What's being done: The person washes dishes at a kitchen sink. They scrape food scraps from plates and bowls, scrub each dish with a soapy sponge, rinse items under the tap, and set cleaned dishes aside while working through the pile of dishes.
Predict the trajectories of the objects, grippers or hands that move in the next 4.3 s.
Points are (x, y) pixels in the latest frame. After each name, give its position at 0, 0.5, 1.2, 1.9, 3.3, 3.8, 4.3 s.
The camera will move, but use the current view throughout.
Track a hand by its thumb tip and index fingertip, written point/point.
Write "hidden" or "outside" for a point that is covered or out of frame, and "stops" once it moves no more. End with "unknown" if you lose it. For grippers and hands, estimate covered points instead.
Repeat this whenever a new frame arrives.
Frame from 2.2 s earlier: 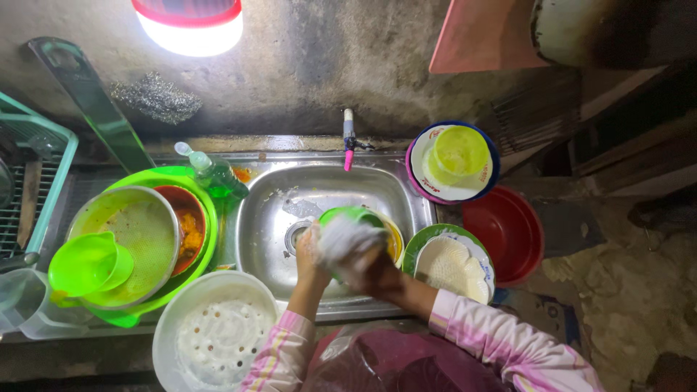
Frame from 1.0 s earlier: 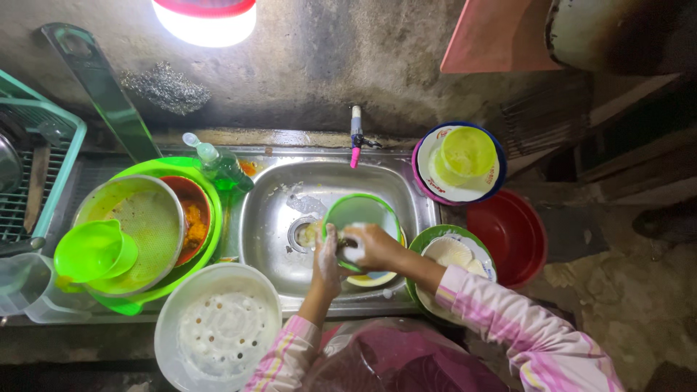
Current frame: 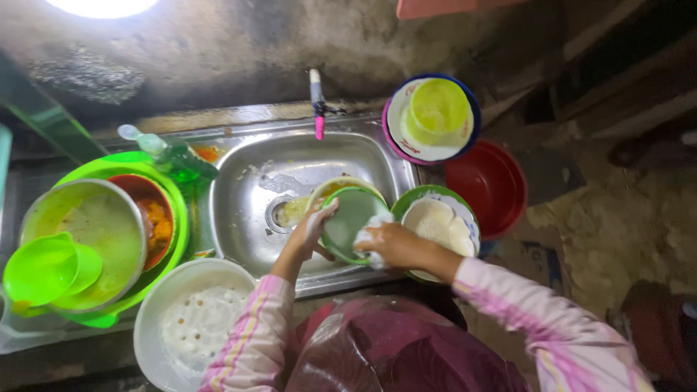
soapy yellow-green scrubbing sponge: (376, 240) (443, 251) (435, 221) (365, 188) (369, 234) (471, 227) (478, 246)
small green plastic bowl: (355, 225) (447, 232) (456, 230) stops
small blue cup: hidden (355, 232) (365, 228) hidden (350, 226) (456, 228) (457, 225)
left hand: (330, 202)/(329, 200) (364, 247)/(372, 234) (355, 204)/(369, 209) (349, 205)/(362, 192) (361, 203)/(377, 207) (362, 239)/(360, 238) (345, 222)/(341, 222)
right hand: (375, 257)/(360, 248) (435, 260)/(436, 240) (423, 223)/(430, 209) (358, 193)/(361, 176) (360, 254)/(358, 232) (454, 234)/(466, 225) (464, 239)/(471, 232)

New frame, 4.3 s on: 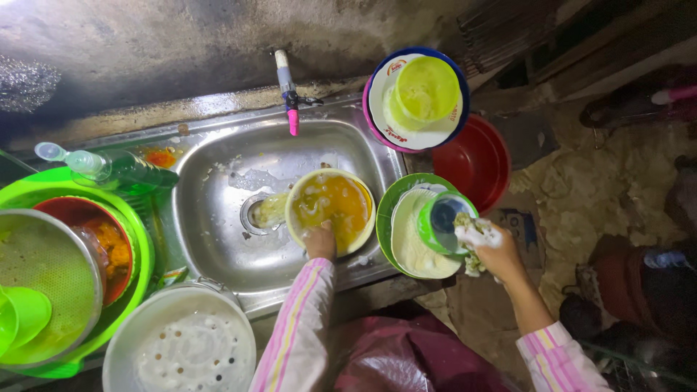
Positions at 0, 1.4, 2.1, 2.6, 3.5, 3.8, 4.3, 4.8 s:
soapy yellow-green scrubbing sponge: (474, 240) (371, 207) (440, 272) (442, 275) (318, 227) (321, 233) (310, 238) (301, 179)
metal spoon: hidden (372, 183) (397, 204) (416, 219) (416, 219) hidden hidden hidden
clear drinking glass: hidden hidden hidden hidden (288, 223) (291, 231) (289, 234) (296, 244)
left hand: (330, 219)/(325, 219) (358, 225)/(365, 235) (327, 220)/(299, 202) (330, 209)/(294, 197) (295, 215)/(289, 207) (297, 206)/(300, 208) (284, 216)/(295, 218) (256, 243)/(287, 210)
right hand: (459, 234)/(465, 224) (369, 201)/(364, 195) (436, 280)/(444, 261) (429, 285)/(445, 263) (326, 211)/(314, 223) (301, 286)/(292, 245) (301, 261)/(282, 246) (301, 192)/(297, 177)

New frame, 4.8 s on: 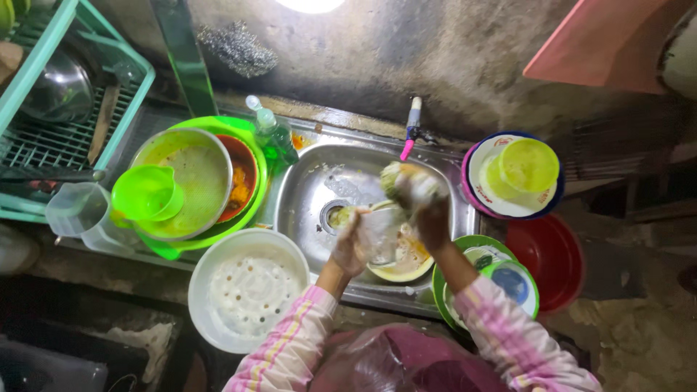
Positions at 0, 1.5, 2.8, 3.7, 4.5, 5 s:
soapy yellow-green scrubbing sponge: (407, 184) (372, 249) (314, 242) (370, 175) (310, 234) (318, 236)
clear drinking glass: (380, 232) (332, 205) (246, 251) (240, 250) hidden hidden
white perforated plastic steamer basket: (249, 291) (249, 291) (249, 291) (308, 197) (252, 270) (259, 273)
left hand: (356, 214)/(382, 206) (357, 208)/(317, 193) (262, 254)/(246, 260) (253, 262)/(238, 262) (210, 283)/(201, 280) (223, 286)/(213, 285)
right hand: (403, 193)/(405, 181) (360, 223)/(352, 230) (307, 265)/(321, 240) (360, 197)/(368, 174) (309, 256)/(308, 239) (309, 256)/(312, 242)

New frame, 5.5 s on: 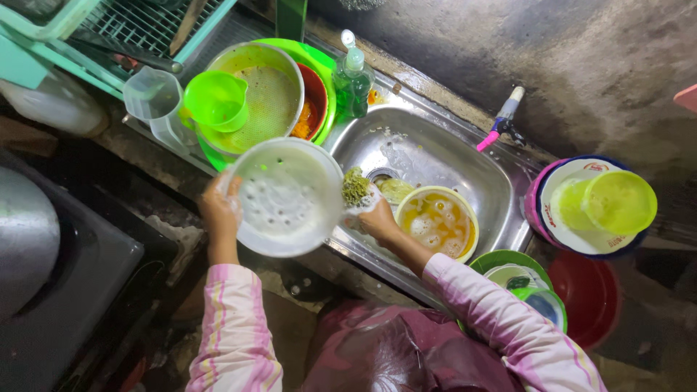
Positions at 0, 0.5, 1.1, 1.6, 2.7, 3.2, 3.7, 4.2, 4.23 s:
soapy yellow-green scrubbing sponge: (357, 191) (364, 192) (461, 183) (523, 236) (481, 217) (480, 225) (497, 232) (510, 324) (508, 325)
metal spoon: hidden hidden hidden hidden (440, 249) (469, 246) (479, 257) (497, 300) (496, 304)
left hand: (234, 183)/(231, 166) (257, 178)/(236, 161) (384, 177)/(382, 160) (425, 223)/(424, 224) (457, 246)/(456, 249) (477, 248)/(473, 264) (469, 257)/(469, 263) (420, 255)/(419, 252) (423, 251)/(423, 246)
right hand: (346, 208)/(349, 189) (355, 211)/(360, 197) (446, 194)/(446, 193) (517, 237)/(512, 229) (466, 223)/(482, 205) (489, 218)/(481, 219) (517, 228)/(490, 222) (507, 332)/(515, 328) (504, 333)/(512, 329)

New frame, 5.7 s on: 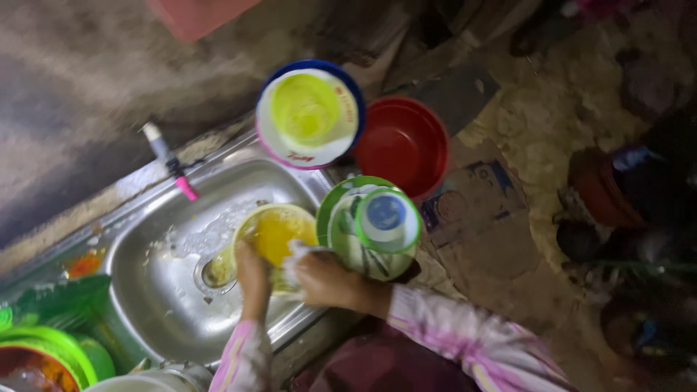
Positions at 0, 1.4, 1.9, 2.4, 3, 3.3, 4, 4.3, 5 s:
soapy yellow-green scrubbing sponge: (295, 265) (248, 235) (253, 244) (226, 267) (319, 218) (373, 237) (379, 240) (382, 240) (344, 250)
amber glass plate: hidden (242, 284) (245, 283) (233, 324) (292, 299) (336, 287) (334, 252) stops
left hand: (247, 239)/(252, 233) (198, 305)/(213, 278) (220, 301)/(223, 280) (206, 312)/(194, 296) (297, 289)/(299, 285) (346, 303)/(360, 298) (309, 272)/(307, 264) (292, 267)/(284, 261) (310, 281)/(309, 281)
right hand: (288, 296)/(295, 277) (253, 259)/(230, 248) (246, 270)/(231, 250) (211, 289)/(213, 273) (308, 227)/(317, 220) (363, 235)/(372, 229) (369, 253)/(377, 233) (378, 252)/(382, 230) (340, 260)/(348, 239)

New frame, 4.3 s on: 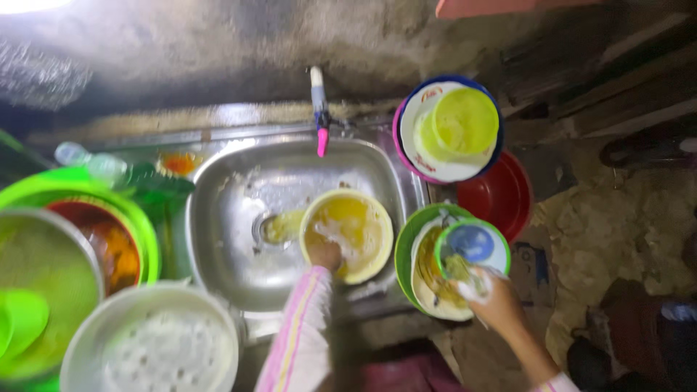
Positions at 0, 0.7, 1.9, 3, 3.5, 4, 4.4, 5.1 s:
soapy yellow-green scrubbing sponge: (466, 277) (446, 270) hidden (350, 243) (344, 245) (383, 228) (465, 247) hidden
large cream plastic bowl: (346, 235) (343, 232) (362, 350) (320, 293) (305, 280) (331, 286) (212, 260) (313, 203)
left hand: (345, 258)/(339, 248) (359, 279)/(355, 278) (323, 299)/(308, 297) (274, 308)/(252, 270) (264, 289)/(246, 263) (285, 293)/(267, 270) (200, 281)/(141, 264) (287, 229)/(270, 213)
right hand: (459, 286)/(469, 267) (439, 278)/(453, 262) (324, 313)/(321, 306) (338, 270)/(333, 252) (339, 271)/(338, 266) (378, 238)/(377, 224) (469, 233)/(469, 228) (342, 138)/(343, 134)

